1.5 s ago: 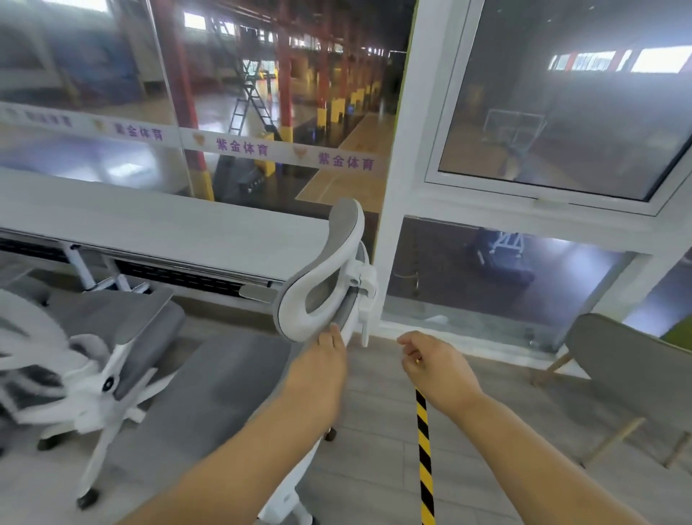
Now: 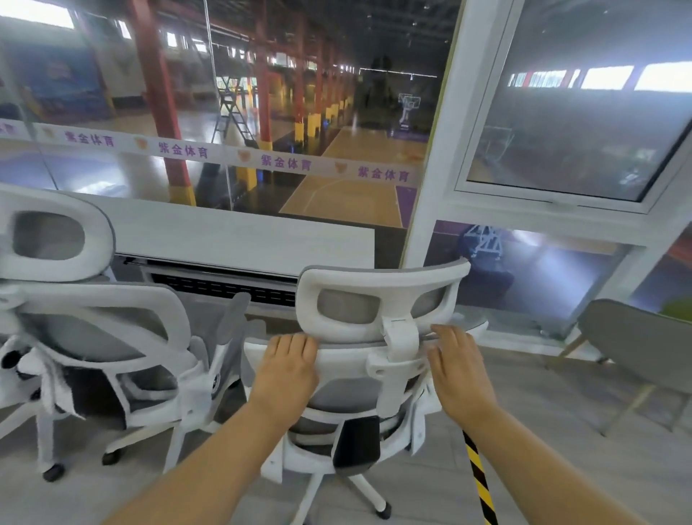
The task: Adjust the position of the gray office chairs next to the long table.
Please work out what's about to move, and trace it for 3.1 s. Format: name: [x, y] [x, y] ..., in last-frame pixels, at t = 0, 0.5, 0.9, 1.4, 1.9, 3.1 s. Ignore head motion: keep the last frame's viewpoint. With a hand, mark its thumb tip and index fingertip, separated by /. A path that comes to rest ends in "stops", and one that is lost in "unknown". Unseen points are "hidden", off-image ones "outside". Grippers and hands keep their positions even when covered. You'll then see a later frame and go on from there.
gray office chair with white frame: [362, 390] [340, 369] [328, 355] [323, 347] [323, 342] [309, 350]
left hand: [299, 391]/[305, 357] [280, 361]/[276, 327] [270, 351]/[267, 312] [263, 340]/[265, 300] [261, 334]/[263, 299] [247, 361]/[257, 318]
right hand: [432, 346]/[429, 326] [403, 347]/[414, 322] [387, 340]/[400, 316] [381, 327]/[394, 306] [379, 321]/[390, 301] [356, 340]/[362, 309]

